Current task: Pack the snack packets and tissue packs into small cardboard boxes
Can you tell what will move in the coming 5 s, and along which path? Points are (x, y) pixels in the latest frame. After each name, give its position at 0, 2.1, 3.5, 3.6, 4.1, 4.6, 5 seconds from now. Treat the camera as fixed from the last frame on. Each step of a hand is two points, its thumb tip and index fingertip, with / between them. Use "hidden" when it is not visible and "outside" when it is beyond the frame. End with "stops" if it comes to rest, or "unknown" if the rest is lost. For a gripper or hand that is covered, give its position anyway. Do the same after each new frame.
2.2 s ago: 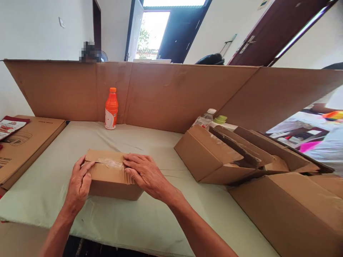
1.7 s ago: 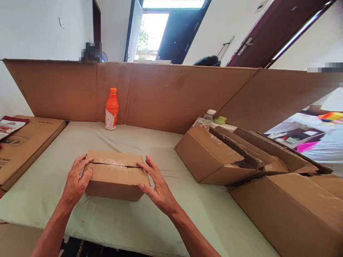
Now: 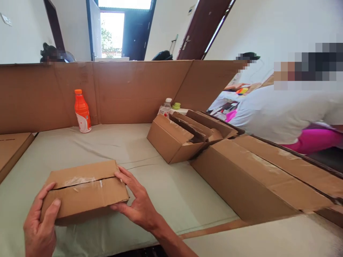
small taped cardboard box: (86, 191) (208, 174) (208, 174) (208, 174) (208, 174) (199, 170) (207, 175)
left hand: (55, 196)/(53, 185) (191, 241)/(198, 218) (177, 214)/(183, 205) (203, 217)/(204, 206) (212, 196)/(225, 180) (211, 184)/(236, 186) (211, 187)/(237, 191)
right hand: (109, 207)/(112, 173) (205, 229)/(202, 216) (220, 235)/(215, 220) (251, 243)/(246, 230) (294, 207)/(323, 184) (245, 172)/(226, 170) (217, 167)/(212, 161)

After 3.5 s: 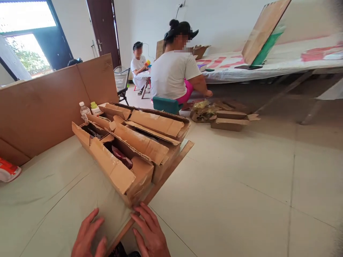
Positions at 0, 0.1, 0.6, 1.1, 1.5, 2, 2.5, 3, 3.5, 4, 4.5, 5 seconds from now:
small taped cardboard box: (122, 170) (122, 170) (122, 170) (113, 172) (121, 172) (117, 177) (112, 171) stops
small brown cardboard box: (88, 137) (88, 137) (88, 137) (88, 137) (88, 137) (88, 137) (88, 137) (88, 137) (83, 144) (85, 143) (80, 149) (74, 152)
red snack packet with gold stripe: (122, 157) (122, 157) (122, 157) (122, 157) (119, 156) (124, 157) (75, 171) (15, 178) stops
red snack packet with white sachets: hidden hidden hidden hidden hidden hidden hidden hidden hidden (91, 139) (95, 135) (66, 148)
left hand: (105, 234)/(109, 218) (119, 223)/(122, 207) (107, 204)/(106, 185) (101, 194)/(113, 186) (105, 196)/(118, 188) (108, 190)/(119, 186) (75, 205)/(77, 197) (63, 214)/(66, 207) (64, 171)/(69, 159) (85, 151)/(84, 148) (88, 151)/(86, 148) (74, 192)/(74, 179)
right hand: (140, 227)/(131, 217) (150, 225)/(141, 216) (132, 191)/(129, 167) (121, 166)/(117, 167) (119, 164)/(118, 159) (116, 148)/(114, 150) (47, 168)/(47, 168) (21, 151)/(20, 150) (87, 140)/(82, 140) (88, 144)/(91, 140) (87, 131)/(89, 129) (42, 142)/(42, 142)

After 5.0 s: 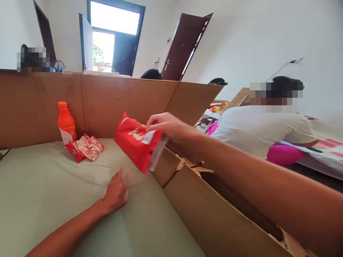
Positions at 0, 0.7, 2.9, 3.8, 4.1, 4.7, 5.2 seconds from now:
small brown cardboard box: (198, 139) (196, 138) hidden (188, 136) stops
long cardboard box with torn flaps: (288, 194) (288, 194) hidden (275, 190) (272, 185) (281, 195) (260, 196)
red snack packet with white sachets: (138, 143) (94, 146) stops
multicoloured snack bag: hidden hidden (139, 146) (106, 131) stops
red and white snack packet pair: hidden hidden hidden hidden hidden (275, 193) (246, 182)
left hand: (124, 189)/(130, 176) (136, 170)/(142, 163) (95, 186)/(100, 174) (111, 171)/(113, 162) (214, 166)/(230, 159) (239, 183)/(262, 183) (225, 180)/(234, 190)
right hand: (144, 130)/(148, 130) (191, 132)/(190, 131) (142, 135)/(145, 137) (284, 167)/(277, 170) (285, 182)/(263, 184) (301, 189)/(284, 192) (250, 193)/(251, 190)

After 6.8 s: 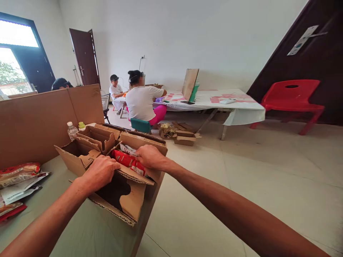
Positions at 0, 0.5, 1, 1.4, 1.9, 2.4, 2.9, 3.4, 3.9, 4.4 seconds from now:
long brown cardboard box: (145, 138) hidden hidden hidden hidden (141, 142) (149, 140) (144, 141) (133, 146) (107, 156)
red and white snack packet pair: (130, 160) (89, 170) (39, 183) outside stops
purple tissue pack: hidden hidden hidden hidden hidden hidden (147, 141) (138, 143) (148, 137) hidden
left hand: (111, 169)/(117, 174) (114, 177)/(118, 173) outside outside outside (24, 205)/(31, 193) (136, 151)/(140, 143) (137, 153)/(135, 150) unknown

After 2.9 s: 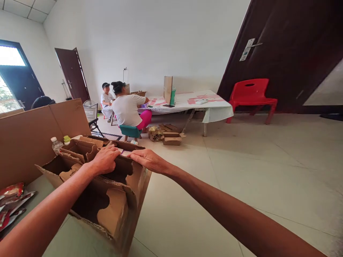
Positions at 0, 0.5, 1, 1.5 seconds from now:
long brown cardboard box: (129, 151) (126, 152) (110, 160) (74, 178)
left hand: (118, 163)/(121, 155) (120, 164)/(117, 161) unknown
right hand: (130, 155)/(128, 161) (123, 158)/(123, 153) (122, 144)/(122, 136) unknown

